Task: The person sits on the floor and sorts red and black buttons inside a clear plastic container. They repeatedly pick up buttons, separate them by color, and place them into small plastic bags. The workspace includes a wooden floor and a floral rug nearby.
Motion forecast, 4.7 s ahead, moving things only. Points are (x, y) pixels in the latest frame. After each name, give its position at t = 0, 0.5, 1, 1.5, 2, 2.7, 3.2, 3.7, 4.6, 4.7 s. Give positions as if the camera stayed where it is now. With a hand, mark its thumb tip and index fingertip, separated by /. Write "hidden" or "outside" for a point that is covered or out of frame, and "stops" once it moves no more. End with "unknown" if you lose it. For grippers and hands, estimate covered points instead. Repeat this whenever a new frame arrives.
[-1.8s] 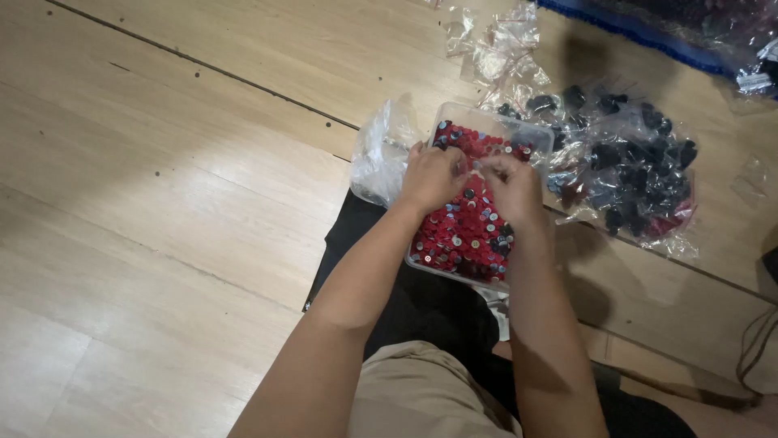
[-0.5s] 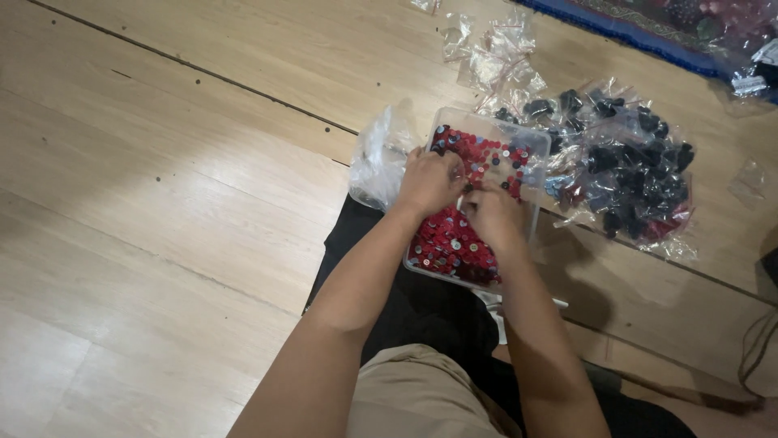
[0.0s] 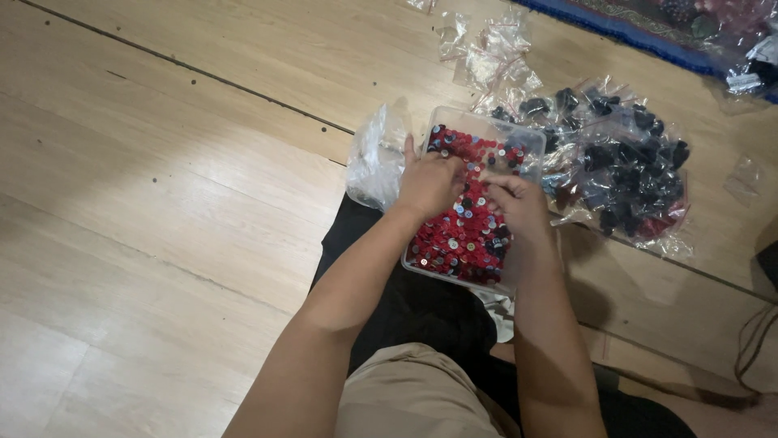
small clear zip bag with buttons: (464, 183) (471, 190) (478, 196) (483, 203) (484, 208) hidden hidden hidden hidden hidden
left hand: (462, 188)/(461, 177) (467, 211)/(481, 179) (484, 201)/(486, 162) (483, 195)/(487, 192) (487, 195)/(489, 194) (484, 189)/(479, 164) (488, 217)/(486, 192) (490, 218)/(488, 196) (474, 212)/(474, 190) (475, 211)/(476, 189)
right hand: (492, 189)/(490, 178) (484, 190)/(473, 181) (490, 200)/(490, 193) (491, 194)/(492, 190) (501, 198)/(495, 194) (627, 216)/(636, 199) (563, 275)/(566, 268) (568, 329)/(581, 326) (480, 280)/(489, 283) (508, 269)/(513, 272)

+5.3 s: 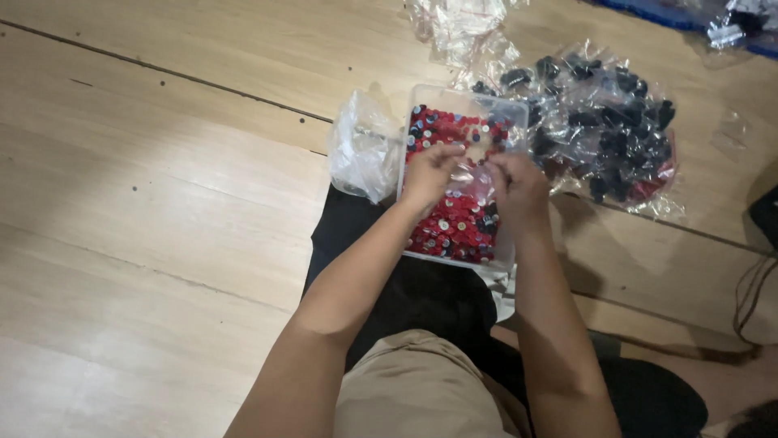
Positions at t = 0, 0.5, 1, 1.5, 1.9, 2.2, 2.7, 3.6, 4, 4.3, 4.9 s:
small clear plastic bag: (470, 178) (464, 155) (476, 142) (476, 142) (473, 140) stops
left hand: (461, 164)/(469, 150) (441, 146)/(446, 128) (464, 175)/(468, 159) (458, 174)/(458, 171) (457, 178)/(460, 175) (459, 189)/(460, 180) (459, 163)/(458, 151) (452, 161)/(458, 148) (450, 168)/(455, 154) (445, 170)/(456, 143) (453, 169)/(449, 161)
right hand: (483, 168)/(487, 163) (481, 165)/(487, 153) (469, 164)/(466, 163) (459, 173)/(459, 170) (462, 174)/(460, 173) (456, 184)/(455, 183) (448, 213)/(458, 201) (465, 190)/(463, 194) (447, 159)/(446, 157) (441, 169)/(438, 157) (444, 215)/(439, 200)

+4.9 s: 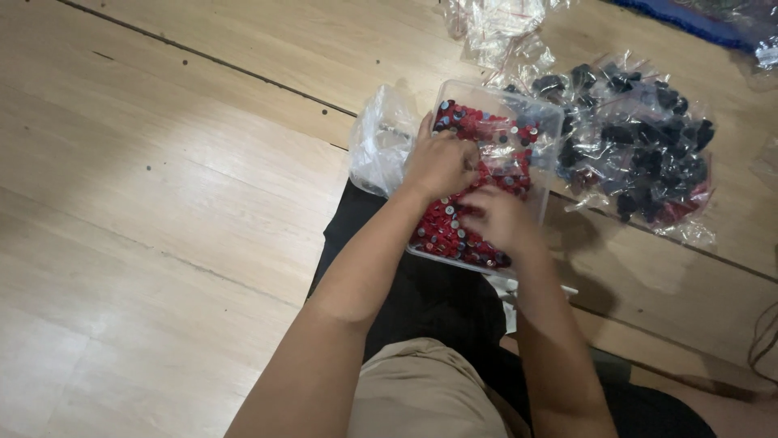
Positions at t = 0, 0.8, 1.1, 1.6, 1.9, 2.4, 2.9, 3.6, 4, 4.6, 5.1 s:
right hand: (462, 223)/(458, 206) (484, 202)/(482, 199) (446, 209)/(449, 204) (494, 188)/(483, 178) (491, 179)/(491, 178) (496, 196)/(491, 193) (501, 193)/(497, 188) (487, 200)/(491, 197) (496, 187)/(495, 185) (479, 159)/(474, 153) (454, 229)/(451, 220)

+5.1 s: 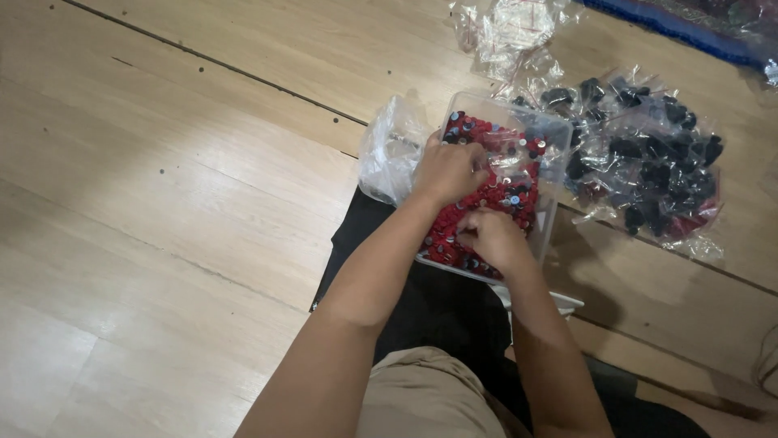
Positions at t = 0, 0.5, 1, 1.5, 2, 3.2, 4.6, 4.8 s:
left hand: (486, 173)/(481, 168) (484, 180)/(480, 173) (482, 176)/(482, 171) (484, 177)/(483, 169) (482, 177)/(482, 171) (479, 153)/(477, 149) (487, 170)/(485, 160) (491, 175)/(488, 165)
right hand: (461, 239)/(458, 230) (483, 177)/(482, 173) (436, 247)/(430, 229) (457, 230)/(454, 222) (497, 193)/(496, 187) (489, 222)/(484, 212) (492, 185)/(488, 184) (501, 175)/(498, 174)

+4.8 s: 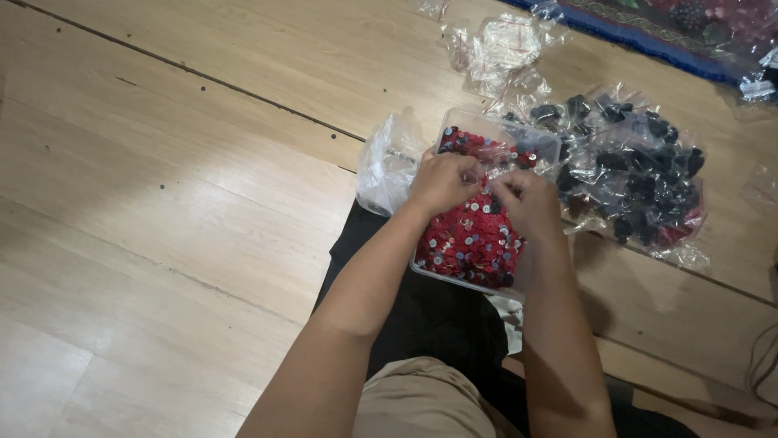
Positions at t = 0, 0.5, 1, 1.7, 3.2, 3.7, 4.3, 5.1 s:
right hand: (493, 188)/(491, 188) (494, 181)/(482, 175) (486, 200)/(482, 195) (490, 193)/(486, 188) (497, 195)/(494, 191) (482, 211)/(479, 208) (480, 224)/(476, 222) (478, 223)/(476, 219)

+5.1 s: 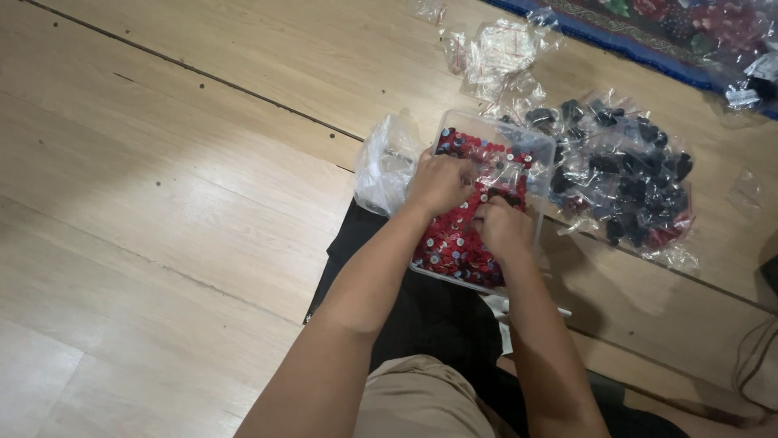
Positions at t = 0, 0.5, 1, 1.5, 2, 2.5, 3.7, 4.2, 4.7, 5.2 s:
right hand: (475, 223)/(472, 219) (485, 217)/(480, 216) (489, 205)/(488, 205) (489, 235)/(489, 238) (485, 239)/(481, 238) (481, 193)/(478, 187) (507, 238)/(508, 236) (497, 222)/(490, 214) (492, 195)/(484, 193) (501, 235)/(504, 240)

